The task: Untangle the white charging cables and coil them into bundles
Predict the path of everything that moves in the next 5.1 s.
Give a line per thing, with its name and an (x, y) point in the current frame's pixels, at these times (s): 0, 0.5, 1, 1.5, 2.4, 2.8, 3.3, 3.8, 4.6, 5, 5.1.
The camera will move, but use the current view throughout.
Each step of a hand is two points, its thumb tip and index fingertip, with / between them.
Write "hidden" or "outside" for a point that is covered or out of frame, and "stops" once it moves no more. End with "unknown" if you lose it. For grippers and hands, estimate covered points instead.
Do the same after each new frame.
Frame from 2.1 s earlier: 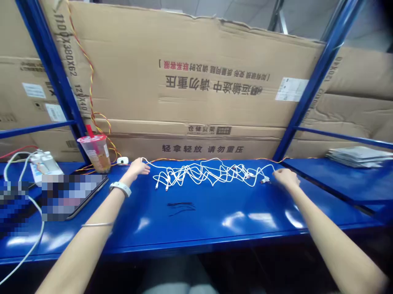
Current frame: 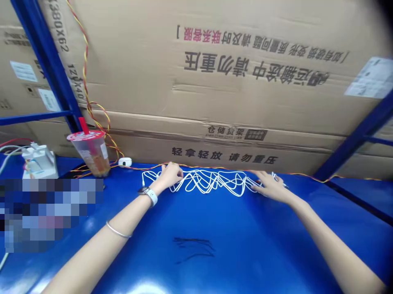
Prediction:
white charging cable: hidden hidden hidden (164, 174) (200, 147) (184, 171) (190, 180) (179, 192) (188, 191) (171, 184) (163, 180)
bunch of tangled white cables: (212, 181) (214, 180) (216, 191) stops
left hand: (181, 176)/(182, 179) (170, 173)/(170, 174) (145, 175)/(149, 171) (144, 165)/(149, 161) (172, 105)/(174, 108) (150, 136)/(151, 142) (186, 180)/(188, 187) (164, 162)/(166, 174) (195, 184)/(196, 180) (166, 167)/(168, 175) (158, 164)/(157, 171)
right hand: (253, 184)/(248, 171) (251, 186)/(249, 178) (255, 177)/(253, 167) (225, 172)/(222, 163) (209, 165)/(206, 162) (218, 180)/(217, 181) (204, 179)/(205, 185) (196, 193)/(192, 192) (194, 189)/(192, 195) (204, 189)/(207, 193) (213, 185)/(216, 191)

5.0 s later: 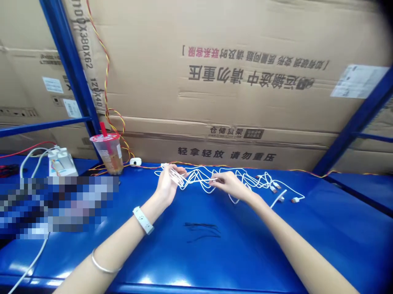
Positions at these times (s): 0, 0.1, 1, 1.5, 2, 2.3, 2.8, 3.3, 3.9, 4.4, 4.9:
white charging cable: (179, 178) (172, 174) (185, 180) (172, 168) (196, 191) (193, 194) (191, 203) (189, 201) (192, 200) (196, 194) (195, 189)
left hand: (175, 162)/(177, 169) (167, 160)/(168, 166) (186, 166)/(190, 169) (176, 158)/(174, 162) (211, 192)/(208, 183) (211, 199)/(207, 181) (208, 211)/(202, 207) (209, 211)/(205, 205) (208, 205)/(204, 208) (207, 201)/(204, 200) (207, 196)/(200, 197)
right hand: (209, 182)/(211, 186) (216, 178)/(219, 184) (200, 190)/(200, 196) (203, 182)/(201, 187) (200, 184)/(202, 181) (201, 187)/(197, 181) (196, 195)/(193, 194) (195, 194)/(190, 185) (195, 193)/(195, 187) (202, 191)/(197, 185) (204, 180)/(197, 176)

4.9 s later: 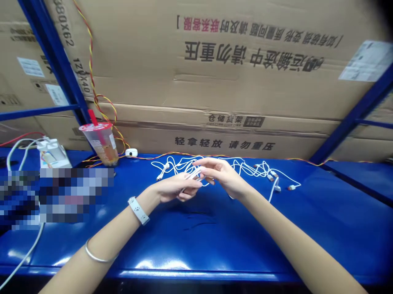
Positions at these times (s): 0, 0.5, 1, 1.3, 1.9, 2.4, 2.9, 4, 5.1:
white charging cable: (192, 178) (194, 180) (196, 177) (200, 175) (202, 172) (202, 174) (179, 152) (198, 176) (201, 184)
black twist tie: hidden hidden hidden hidden hidden hidden (195, 211) (200, 175) (200, 182)
right hand: (201, 169)/(194, 165) (197, 167)/(197, 176) (196, 169)/(197, 176) (202, 164)/(203, 172) (205, 161)/(206, 169) (202, 163)/(204, 172) (197, 208)/(200, 207) (200, 174)/(203, 176) (201, 177)/(202, 179)

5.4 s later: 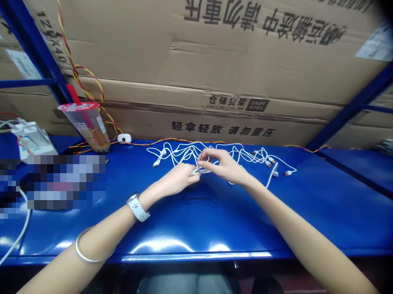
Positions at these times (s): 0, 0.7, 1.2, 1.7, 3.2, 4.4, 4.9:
white charging cable: (200, 170) (205, 173) (215, 182) (198, 151) (198, 163) (209, 168) (207, 163)
black twist tie: (199, 169) (203, 170) (211, 179) (201, 155) (199, 162) hidden hidden
left hand: (197, 175)/(191, 179) (202, 179)/(195, 184) (215, 191)/(200, 192) (203, 157)/(194, 163) (204, 165)/(190, 171) (203, 167)/(205, 165) (201, 162)/(201, 162)
right hand: (199, 162)/(201, 165) (201, 162)/(205, 164) (208, 170)/(214, 173) (202, 159)/(211, 169) (200, 161)/(200, 164) (203, 162)/(201, 159) (205, 161)/(205, 160)

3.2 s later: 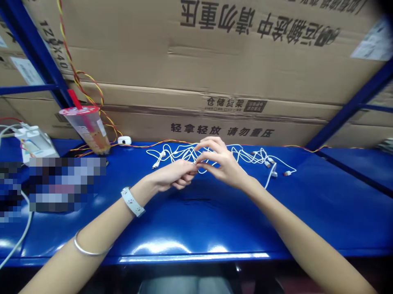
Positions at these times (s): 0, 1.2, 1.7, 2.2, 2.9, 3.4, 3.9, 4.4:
white charging cable: (196, 164) (208, 169) (207, 165) (182, 145) (200, 162) (202, 164) (204, 164) (177, 137)
black twist tie: (196, 163) hidden hidden hidden (201, 160) (204, 162) (205, 163) hidden
left hand: (202, 166)/(188, 172) (202, 168)/(203, 166) (199, 163)/(199, 163) (188, 144)/(188, 149) (203, 157)/(205, 166) (205, 159)/(207, 170) (208, 161)/(209, 172) (180, 137)/(181, 147)
right hand: (198, 163)/(198, 166) (201, 163)/(199, 160) (203, 162)/(203, 162) (203, 154)/(202, 152) (202, 158)/(197, 145) (203, 163)/(200, 155) (203, 163)/(199, 153) (209, 148)/(203, 140)

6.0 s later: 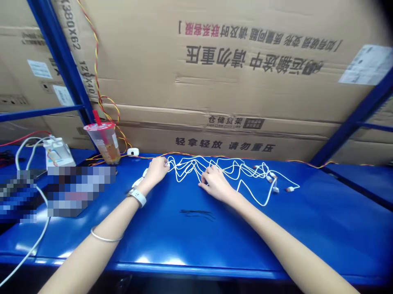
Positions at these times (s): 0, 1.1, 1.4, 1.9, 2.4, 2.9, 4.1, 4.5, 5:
white charging cable: (206, 173) (188, 174) (189, 172) (193, 178) (193, 175) (184, 172) (192, 184) (195, 176) (193, 178)
right hand: (199, 184)/(204, 184) (198, 179)/(199, 178) (205, 172)/(207, 175) (201, 167)/(201, 166) (204, 171)/(204, 174) (200, 193)/(201, 185) (197, 175)/(196, 173) (198, 173)/(198, 168) (200, 170)/(199, 166)

